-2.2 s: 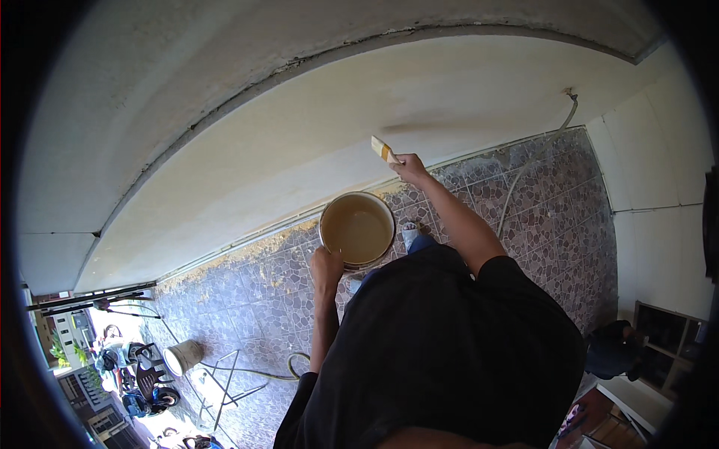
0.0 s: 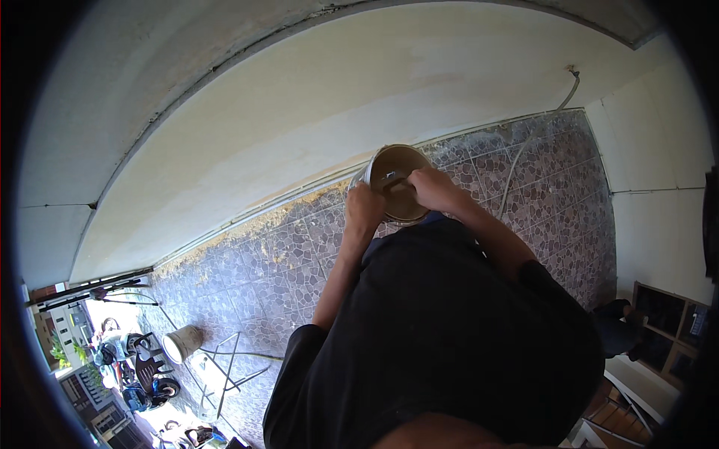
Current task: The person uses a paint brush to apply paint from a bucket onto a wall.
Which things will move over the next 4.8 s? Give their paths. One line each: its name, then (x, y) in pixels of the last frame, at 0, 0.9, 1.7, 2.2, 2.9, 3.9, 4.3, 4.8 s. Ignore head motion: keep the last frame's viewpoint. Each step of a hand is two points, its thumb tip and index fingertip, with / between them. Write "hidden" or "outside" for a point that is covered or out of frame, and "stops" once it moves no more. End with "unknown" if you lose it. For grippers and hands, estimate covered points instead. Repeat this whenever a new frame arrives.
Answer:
paint bucket: (395, 184) (398, 180) (407, 173) (425, 158) (423, 149) (388, 170) (379, 172) (381, 184)
paint brush with yellow band: (398, 184) (407, 188) (423, 188) (443, 168) (451, 132) (484, 94) (460, 112) (453, 104)
left hand: (372, 196)/(367, 194) (376, 191)/(369, 191) (381, 183)/(376, 186) (399, 167)/(393, 168) (402, 160)/(396, 164) (373, 187)/(370, 194) (363, 194)/(363, 200) (371, 202)/(370, 206)
right hand: (413, 190)/(416, 189) (427, 194)/(427, 191) (433, 187)/(437, 188) (448, 166)/(451, 171) (467, 139)/(457, 141) (473, 99)/(475, 95) (453, 121)/(451, 122) (449, 116)/(446, 113)

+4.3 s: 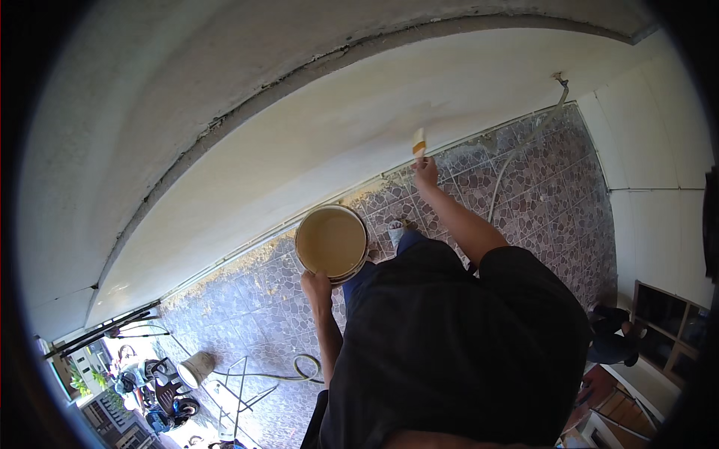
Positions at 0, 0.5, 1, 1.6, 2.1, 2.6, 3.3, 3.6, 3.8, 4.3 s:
paint bucket: (333, 244) (335, 258) (340, 247) (335, 253) (330, 255) (330, 250) (330, 250) (331, 253) (328, 252) (318, 258)
paint brush with yellow band: (420, 147) (413, 137) (408, 120) (461, 112) (422, 129) (352, 177) (362, 142) (444, 107) (322, 166) (436, 103)
left hand: (318, 272)/(321, 274) (325, 281)/(326, 281) (328, 273)/(329, 272) (324, 278)/(326, 279) (320, 281)/(322, 281) (321, 276)/(323, 274) (324, 277)/(326, 272) (325, 279)/(327, 273) (319, 278)/(322, 274) (308, 285)/(310, 283)
right hand: (413, 160)/(412, 160) (410, 153)/(407, 149) (396, 138)/(405, 126) (450, 125)/(455, 117) (426, 139)/(428, 129) (370, 178)/(367, 167) (381, 157)/(376, 146) (432, 125)/(437, 115) (340, 171)/(340, 158) (420, 122)/(425, 114)

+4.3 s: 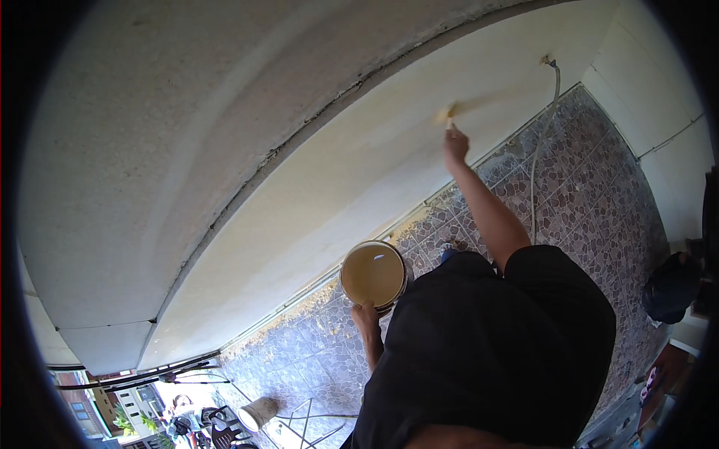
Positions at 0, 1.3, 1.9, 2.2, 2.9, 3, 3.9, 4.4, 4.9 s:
paint bucket: (374, 276) (381, 282) (395, 264) (402, 262) (400, 266) (400, 266) (402, 271) (399, 276) (398, 282)
paint brush with yellow band: (449, 116) (423, 125) (401, 238) (409, 261) (404, 259) (410, 267) (407, 274) (410, 283) (409, 283)
left hand: (368, 303)/(370, 301) (369, 307)/(370, 309) (376, 281)/(375, 286) (383, 277)/(383, 279) (385, 282)/(384, 282) (385, 283)/(384, 282) (385, 289)/(383, 288) (383, 293)/(381, 293) (383, 298)/(382, 297)
right hand: (441, 135)/(444, 128) (421, 142)/(421, 134) (419, 232)/(424, 224) (412, 254)/(415, 252) (417, 257)/(419, 257) (419, 259)/(420, 258) (421, 271)/(421, 269) (419, 280)/(417, 278) (417, 285)/(416, 281)

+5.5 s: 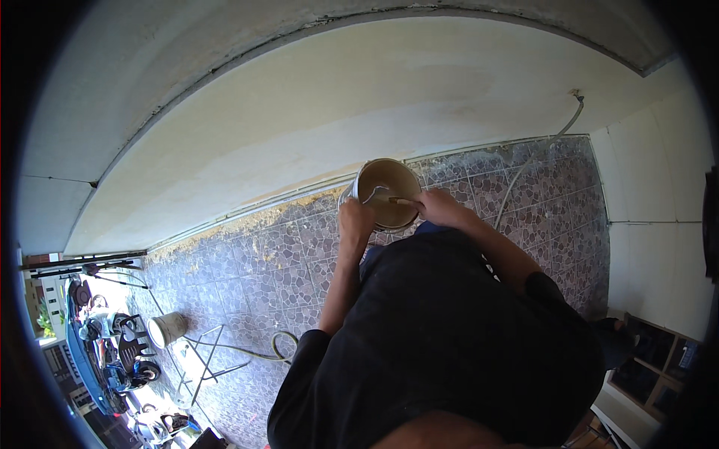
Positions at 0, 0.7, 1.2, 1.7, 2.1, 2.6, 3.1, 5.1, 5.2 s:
paint bucket: (386, 194) (433, 164) (428, 163) (406, 173) (393, 174) (396, 175) (392, 177) (376, 199) (376, 199)
paint brush with yellow band: (402, 202) (462, 145) (515, 84) (523, 97) (497, 93) (500, 86) (486, 78) (361, 85) (369, 81)
left hand: (364, 207)/(359, 207) (413, 176)/(405, 181) (409, 173)/(401, 180) (387, 185)/(380, 192) (375, 188)/(369, 195) (375, 188)/(369, 196) (371, 191)/(365, 197) (357, 214)/(353, 221) (357, 213)/(352, 220)
right hand: (413, 203)/(410, 201) (477, 157)/(466, 155) (508, 90)/(508, 86) (514, 95)/(512, 95) (498, 98)/(494, 96) (491, 93)/(491, 90) (479, 88)/(478, 84) (384, 90)/(386, 80) (393, 86)/(394, 77)

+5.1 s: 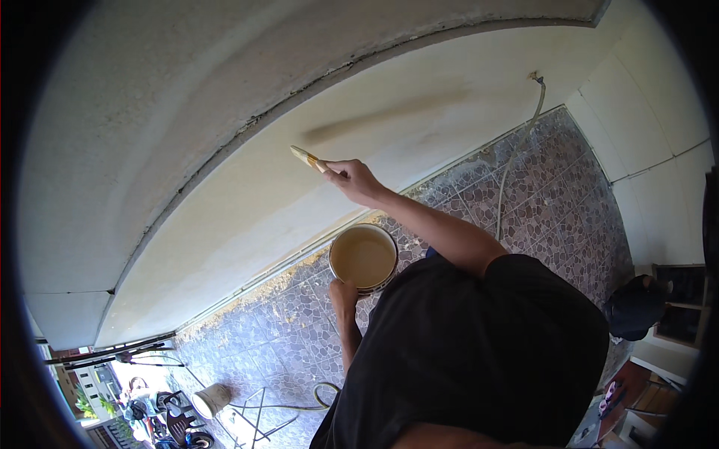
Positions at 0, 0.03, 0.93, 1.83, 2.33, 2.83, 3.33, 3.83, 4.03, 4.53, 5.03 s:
paint bucket: (363, 258) (362, 258) (375, 245) (386, 224) (405, 208) (414, 198) (420, 190) (427, 188) (423, 190) (407, 205) (399, 224)
paint brush with yellow band: (313, 162) (320, 155) (417, 109) (496, 83) (500, 88) (500, 92) (500, 84) (499, 79) (420, 119) (440, 84) (483, 136)
left hand: (349, 277)/(347, 283) (348, 277)/(347, 283) (360, 265)/(358, 270) (373, 240)/(368, 248) (390, 225)/(384, 230) (399, 215)/(394, 220) (405, 206)/(400, 210) (409, 201)/(403, 206) (409, 200)/(403, 207) (392, 217)/(386, 225) (382, 242)/(377, 247)
right hand: (335, 160)/(336, 147) (343, 153)/(342, 142) (428, 121)/(426, 116) (493, 88)/(488, 92) (496, 95)/(491, 95) (493, 101)/(488, 103) (496, 93)/(491, 92) (494, 87)/(490, 90) (438, 121)/(431, 122) (447, 97)/(441, 104) (485, 150)/(485, 147)

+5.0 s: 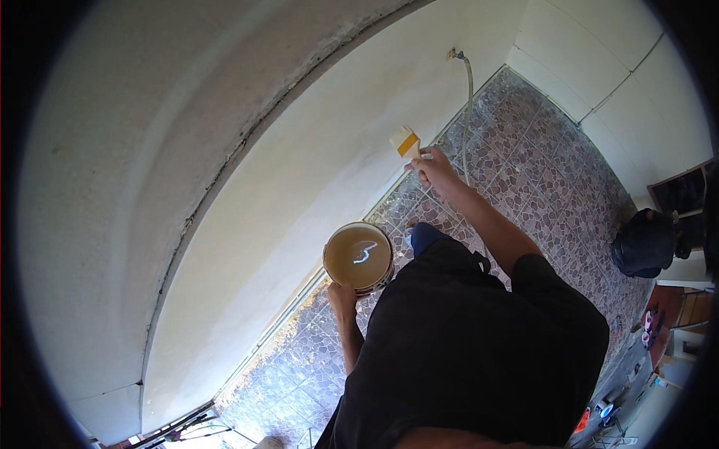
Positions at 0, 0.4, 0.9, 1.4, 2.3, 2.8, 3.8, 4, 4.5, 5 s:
paint bucket: (358, 258) (356, 257) (367, 236) (372, 242) (370, 248) (377, 241) (378, 224) stops
paint brush with yellow band: (409, 145) (408, 64) (416, 64) (426, 60) (372, 105) (369, 131) (383, 219) (390, 221) (383, 219) (385, 223)
left hand: (347, 281)/(346, 286) (347, 282)/(346, 288) (360, 262)/(359, 266) (366, 269)/(365, 274) (363, 274)/(362, 277) (369, 264)/(369, 270) (367, 242)/(363, 244) (368, 244)/(364, 246) stops
right hand: (415, 159)/(416, 154) (404, 76)/(399, 83) (410, 76)/(408, 88) (421, 71)/(417, 79) (388, 105)/(382, 102) (383, 133)/(379, 136) (387, 214)/(385, 213) (392, 214)/(388, 211) (398, 221)/(401, 214) (402, 225)/(399, 221)

